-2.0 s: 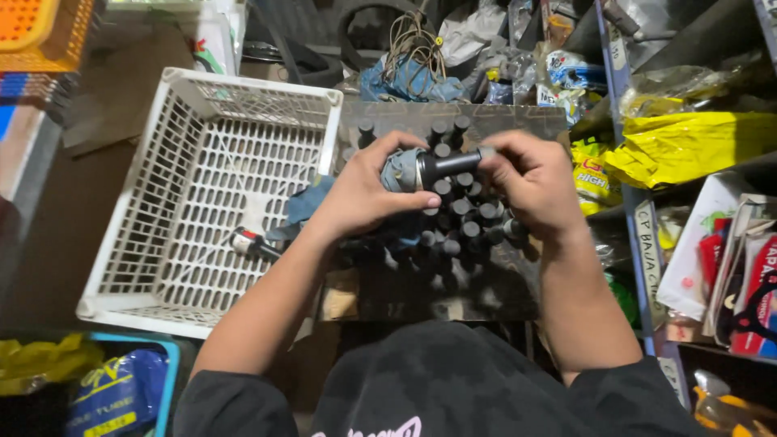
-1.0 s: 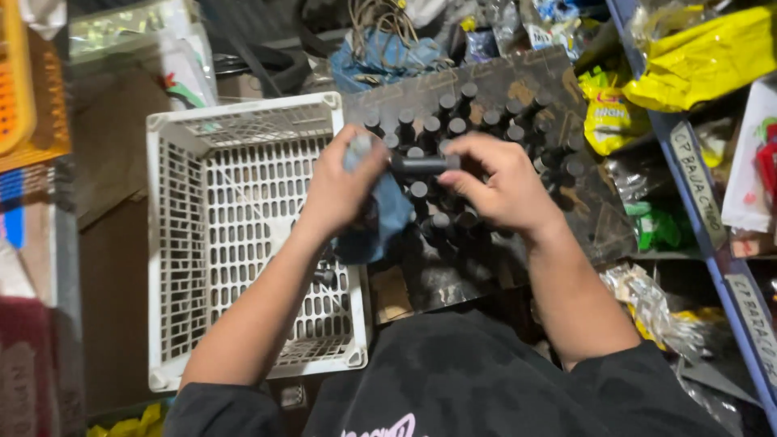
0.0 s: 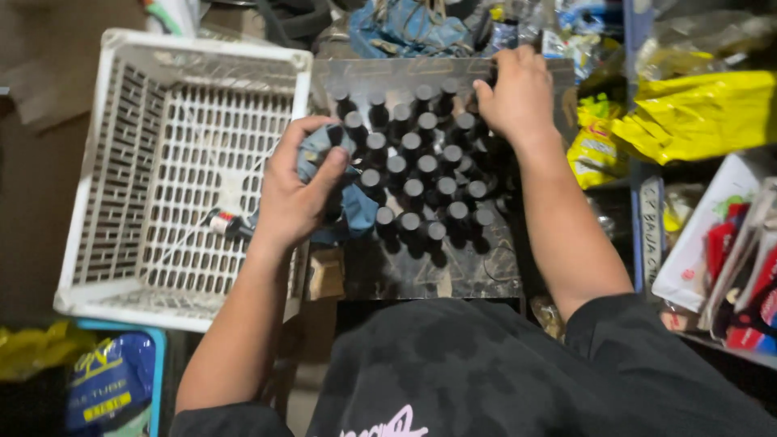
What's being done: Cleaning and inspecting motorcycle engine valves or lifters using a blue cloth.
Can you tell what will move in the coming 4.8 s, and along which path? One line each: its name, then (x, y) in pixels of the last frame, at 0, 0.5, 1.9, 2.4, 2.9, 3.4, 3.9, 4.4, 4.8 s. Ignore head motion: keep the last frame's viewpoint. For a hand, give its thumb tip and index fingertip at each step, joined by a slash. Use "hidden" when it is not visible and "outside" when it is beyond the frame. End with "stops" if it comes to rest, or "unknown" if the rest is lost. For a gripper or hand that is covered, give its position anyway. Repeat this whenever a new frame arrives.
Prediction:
blue cloth: (338, 182) (250, 251) (266, 201) (350, 202) (264, 177) (255, 215) (306, 188) (325, 206) (317, 203)
small black bottle with label: (495, 83) (439, 97) stops
small black bottle with label: (231, 225) hidden (234, 147) (160, 188) outside (52, 239) (224, 176) (222, 191) (159, 186)
left hand: (345, 156)/(336, 131) (244, 227)/(241, 203) (197, 166)/(256, 128) (299, 214)/(371, 168) (288, 197)/(259, 153) (255, 223)/(270, 164) (331, 199)/(319, 148) (292, 154)/(319, 156) (289, 152)/(299, 149)
right hand: (482, 83)/(498, 59) (263, 193)/(255, 176) (290, 173)/(292, 89) (377, 163)/(362, 143) (305, 177)/(289, 149) (321, 179)/(334, 182) (367, 162)/(363, 130) (372, 178)/(361, 154) (350, 175)/(349, 151)

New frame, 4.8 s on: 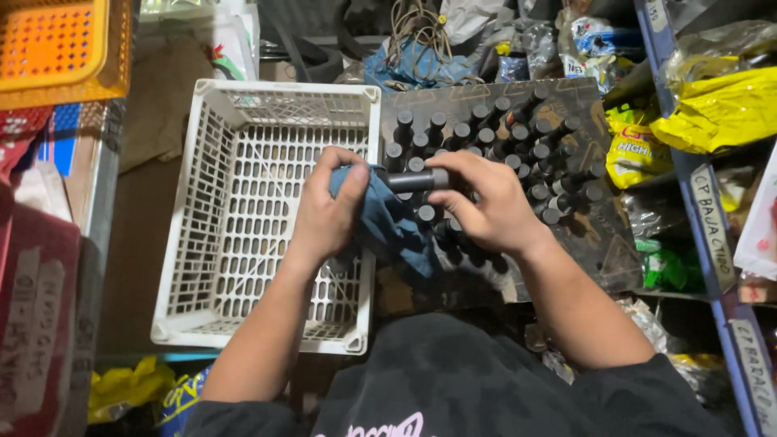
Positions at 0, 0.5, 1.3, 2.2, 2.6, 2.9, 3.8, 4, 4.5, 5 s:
blue cloth: (388, 221) (386, 214) (391, 222) (377, 213) (369, 208) (383, 217) (369, 218) (361, 221) (320, 248) (350, 237)
small black bottle with label: (398, 182) (422, 187) (409, 183) (410, 185) (406, 185) (410, 181) (423, 196) (401, 198) (334, 215) (370, 201)
left hand: (364, 172)/(366, 170) (399, 193)/(391, 172) (381, 182)/(379, 171) (384, 194)/(381, 174) (386, 199)/(380, 172) (391, 192)/(386, 166) (400, 220)/(396, 186) (380, 224)/(376, 188) (326, 227)/(329, 194) (347, 203)/(352, 179)
right hand: (429, 189)/(428, 166) (456, 197)/(455, 167) (441, 193)/(441, 160) (439, 191)/(439, 165) (441, 190)/(440, 166) (443, 187)/(444, 162) (461, 196)/(456, 166) (440, 201)/(433, 171) (388, 213)/(387, 191) (415, 206)/(414, 174)

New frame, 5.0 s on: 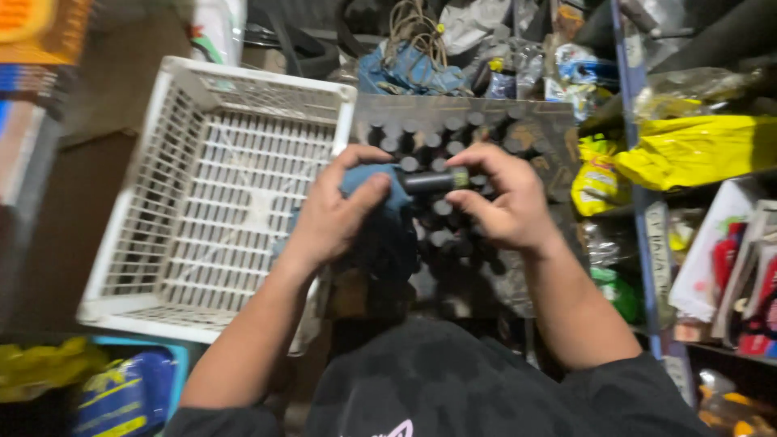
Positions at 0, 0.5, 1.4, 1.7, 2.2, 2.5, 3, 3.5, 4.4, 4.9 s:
blue cloth: (382, 218) (374, 220) (346, 210) (335, 201) (347, 210) (390, 215) (426, 182) (436, 225) (354, 223) (402, 208)
small black bottle with label: (416, 183) (407, 196) (362, 116) (342, 118) stops
small black bottle with label: hidden (379, 111) (383, 131) (384, 136) (392, 132) (398, 129) (455, 132) (462, 150) (379, 170) (437, 183)
left hand: (386, 184)/(389, 162) (352, 185)/(367, 174) (311, 174)/(309, 169) (307, 172)/(302, 161) (315, 177)/(329, 163) (377, 214)/(396, 179) (414, 166)/(419, 139) (423, 158)/(408, 151) (315, 142)/(342, 171) (378, 159)/(383, 164)
right hand: (449, 195)/(451, 164) (434, 213)/(433, 185) (368, 120)/(362, 94) (398, 138)/(398, 126) (382, 135)/(381, 125) (406, 124)/(414, 104) (472, 125)/(456, 105) (477, 147)/(465, 132) (406, 173)/(396, 162) (449, 193)/(452, 172)

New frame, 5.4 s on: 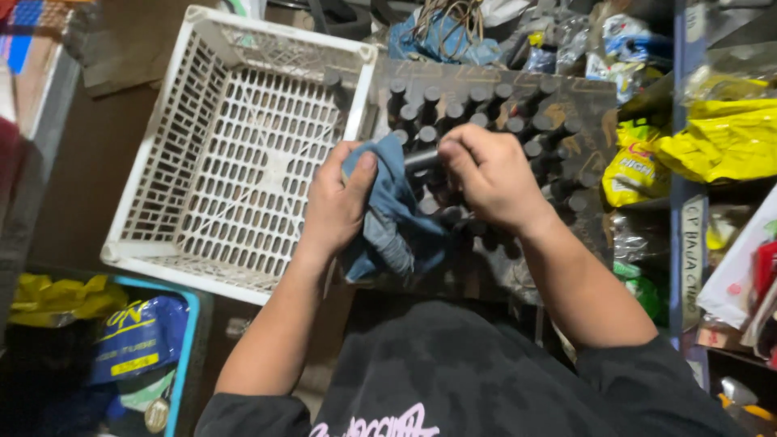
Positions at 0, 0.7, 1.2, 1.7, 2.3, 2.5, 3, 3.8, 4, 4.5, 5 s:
blue cloth: (388, 218) (317, 208) (302, 196) (294, 208) (299, 193) (313, 187) (348, 186) (342, 194) (344, 192) (320, 197) (351, 204)
small black bottle with label: (415, 161) (336, 129) (295, 136) (253, 142) (282, 126) (290, 122) (322, 132) (322, 130) (320, 131) (301, 123) (301, 123)
left hand: (371, 157)/(376, 158) (279, 142)/(293, 145) (274, 138)/(287, 140) (259, 170)/(272, 162) (243, 134)/(245, 144) (250, 138)/(261, 138) (306, 127)/(307, 119) (310, 130)/(315, 119) (311, 131)/(317, 120) (281, 138)/(285, 127) (355, 172)/(367, 160)
right hand: (447, 144)/(441, 157) (347, 133)/(359, 109) (386, 121)/(395, 106) (347, 132)/(352, 109) (298, 136)/(299, 134) (324, 118)/(315, 106) (341, 110)/(334, 99) (344, 119)/(355, 108) (343, 121)/(352, 109) (378, 108)/(392, 101) (397, 150)/(403, 133)

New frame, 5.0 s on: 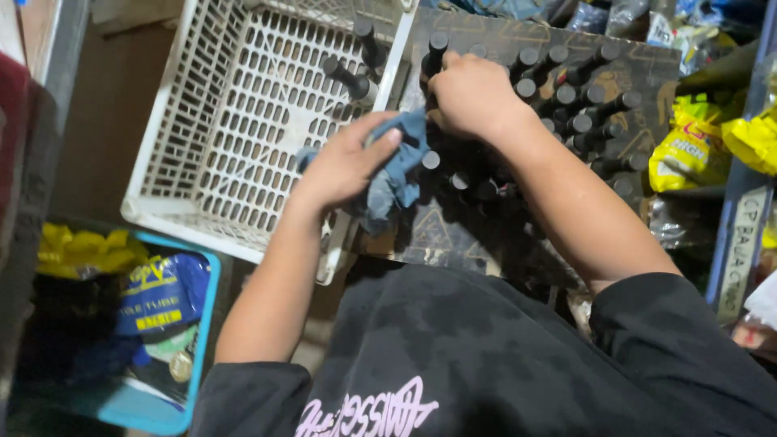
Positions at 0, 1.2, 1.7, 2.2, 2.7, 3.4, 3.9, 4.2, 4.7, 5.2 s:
blue cloth: (391, 170) (432, 172) (443, 167) (432, 159) (440, 156) (428, 155) (424, 148) (417, 150) (424, 155) (418, 153)
small black bottle with label: (439, 112) (452, 128) (475, 124) (467, 127) (473, 112) (459, 103) (456, 103) (456, 99) (456, 98) (453, 89)
left hand: (400, 134)/(410, 122) (399, 112)/(422, 104) (431, 96)/(463, 87) (421, 89)/(446, 89) (424, 77)/(439, 76) (413, 71)/(428, 81) (418, 65)/(433, 78) (427, 60)/(427, 66) (417, 62)/(432, 71) (417, 56)/(435, 70)
right hand: (437, 113)/(444, 94) (500, 125)/(509, 109) (526, 130)/(535, 98) (506, 148)/(518, 129) (531, 125)/(537, 91) (502, 111)/(501, 87) (501, 114)/(502, 102) (498, 109)/(498, 87) (508, 95)/(497, 122) (490, 96)/(491, 70)

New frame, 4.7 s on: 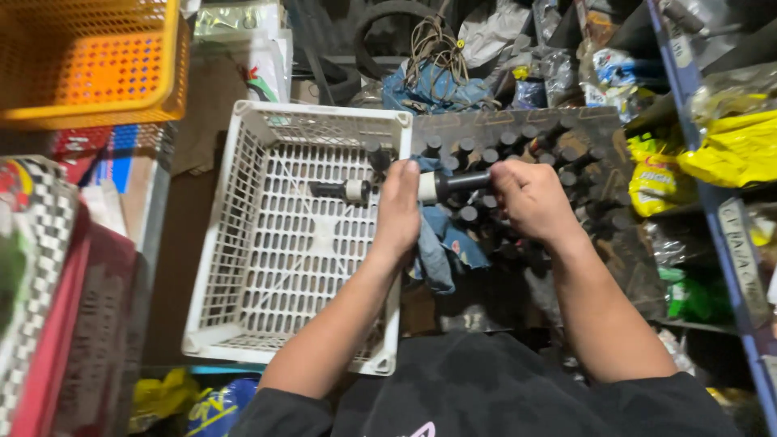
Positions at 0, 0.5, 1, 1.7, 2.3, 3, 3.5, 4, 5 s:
blue cloth: (437, 237) (432, 237) (424, 234) (419, 235) (413, 233) (416, 231) (415, 230) (412, 236) (346, 276)
small black bottle with label: (452, 185) (449, 181) (444, 180) (433, 181) (438, 185) (436, 184) (436, 188) (433, 185) (339, 219)
left hand: (413, 166)/(426, 168) (412, 162)/(429, 167) (409, 159)/(412, 157) (389, 162)/(409, 168) (398, 162)/(410, 166) (397, 161)/(413, 166) (395, 166)/(405, 165) (389, 166)/(402, 164) (302, 238)/(304, 237)
right hand: (495, 174)/(492, 195) (482, 182)/(477, 164) (493, 179)/(482, 157) (469, 184)/(465, 160) (472, 195)/(472, 166) (478, 193)/(475, 166) (481, 177)/(484, 202) (465, 186)/(466, 169) (361, 211)/(351, 187)

